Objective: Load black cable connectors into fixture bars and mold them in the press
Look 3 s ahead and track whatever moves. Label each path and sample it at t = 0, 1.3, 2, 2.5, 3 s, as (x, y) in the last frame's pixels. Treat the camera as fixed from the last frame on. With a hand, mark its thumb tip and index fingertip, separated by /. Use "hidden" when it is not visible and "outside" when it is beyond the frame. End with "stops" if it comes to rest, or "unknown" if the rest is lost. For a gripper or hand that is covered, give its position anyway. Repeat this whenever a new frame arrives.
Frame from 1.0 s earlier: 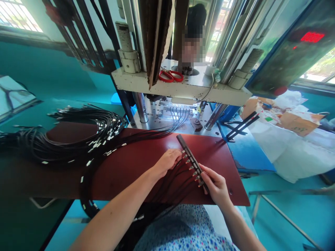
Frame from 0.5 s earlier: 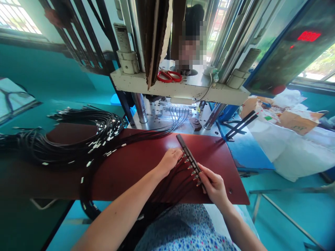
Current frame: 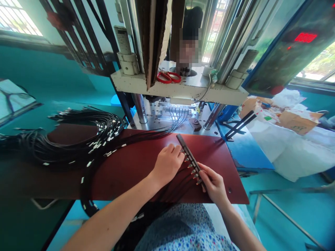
left hand: (181, 158)/(180, 159) (184, 155)/(179, 155) (186, 155)/(183, 162) (187, 154)/(184, 159) (185, 146)/(182, 151)

